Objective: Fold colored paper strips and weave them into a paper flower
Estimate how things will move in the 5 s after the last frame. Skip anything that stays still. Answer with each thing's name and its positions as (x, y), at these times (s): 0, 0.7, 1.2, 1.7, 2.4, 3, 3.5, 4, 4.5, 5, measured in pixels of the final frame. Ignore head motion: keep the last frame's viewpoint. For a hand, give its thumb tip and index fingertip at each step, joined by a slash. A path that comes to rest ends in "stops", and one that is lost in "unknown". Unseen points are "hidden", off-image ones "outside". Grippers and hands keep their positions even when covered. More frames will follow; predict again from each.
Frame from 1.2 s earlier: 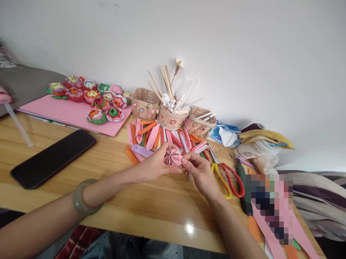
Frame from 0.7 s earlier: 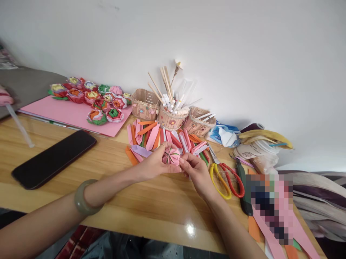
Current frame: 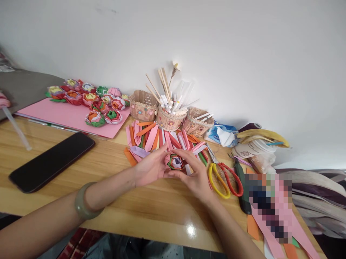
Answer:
pink woven paper flower: (174, 162) (172, 170) (173, 167) (170, 166) (175, 153) stops
left hand: (172, 144)/(182, 155) (171, 144)/(184, 157) (172, 148)/(180, 156) (168, 143)/(179, 154) (174, 149)/(177, 141) (177, 155)/(177, 141) (176, 157)/(180, 143) (175, 154)/(180, 143) (176, 156)/(183, 145) (177, 158)/(183, 147)
right hand: (169, 173)/(170, 151) (157, 181)/(168, 159) (166, 182)/(174, 155) (165, 179)/(169, 157) (184, 159)/(181, 159) (181, 158)/(178, 159) stops

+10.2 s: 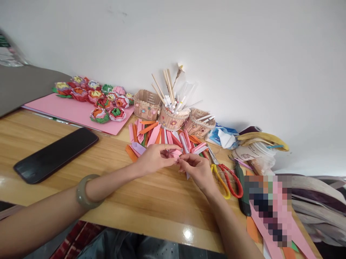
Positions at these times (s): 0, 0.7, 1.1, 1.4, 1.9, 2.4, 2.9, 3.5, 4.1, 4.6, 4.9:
left hand: (178, 160)/(180, 149) (176, 157)/(180, 146) (180, 159)/(183, 149) (180, 159)/(183, 149) (172, 148)/(176, 132) (77, 148)/(66, 133) (83, 146)/(62, 126) (185, 153)/(185, 138) (182, 159)/(186, 146) (182, 156)/(186, 149) (181, 156)/(184, 148)
right hand: (179, 160)/(177, 161) (179, 158)/(176, 158) (183, 160)/(181, 161) (182, 160)/(181, 161) (182, 156)/(181, 158) (183, 154)/(182, 157) (183, 155)/(182, 157) (186, 153)/(184, 156) (181, 158)/(180, 160) (176, 162)/(178, 163) (178, 161)/(178, 161)

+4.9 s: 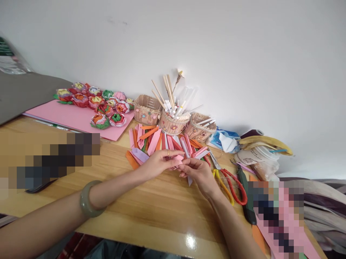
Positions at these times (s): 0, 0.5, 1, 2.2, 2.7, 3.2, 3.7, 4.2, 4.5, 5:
left hand: (182, 162)/(185, 154) (182, 163)/(185, 157) (182, 160)/(184, 154) (183, 163)/(182, 150) (182, 162)/(183, 147) (183, 162)/(184, 152) (181, 160)/(182, 151) (181, 163)/(183, 153) stops
right hand: (178, 167)/(178, 167) (176, 170)/(179, 168) (179, 163)/(179, 165) (187, 158)/(185, 158) (187, 160)/(185, 160) (182, 163)/(182, 165) (185, 161)/(181, 161) (181, 164)/(181, 166) stops

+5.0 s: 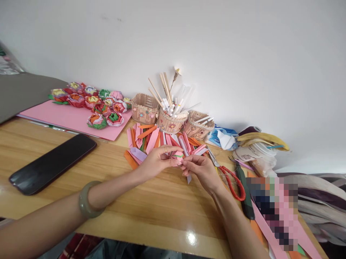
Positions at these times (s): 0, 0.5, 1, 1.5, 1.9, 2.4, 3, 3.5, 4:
right hand: (182, 161)/(181, 164) (182, 160)/(181, 164) (182, 162)/(182, 164) (181, 161)/(181, 164) (183, 160)/(182, 164) (185, 160)/(182, 162) (182, 161)/(181, 163) (176, 169)/(183, 168) (183, 160)/(179, 160)

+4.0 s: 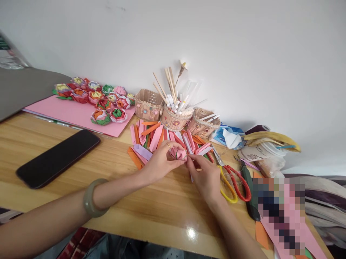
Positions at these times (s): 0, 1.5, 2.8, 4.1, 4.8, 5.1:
left hand: (183, 159)/(183, 151) (186, 160)/(188, 147) (185, 158)/(189, 149) (184, 159)/(187, 151) stops
right hand: (187, 159)/(183, 158) (191, 157)/(191, 154) (186, 161)/(183, 161) (184, 161)/(183, 161) (185, 163)/(187, 166) (186, 162)/(185, 163)

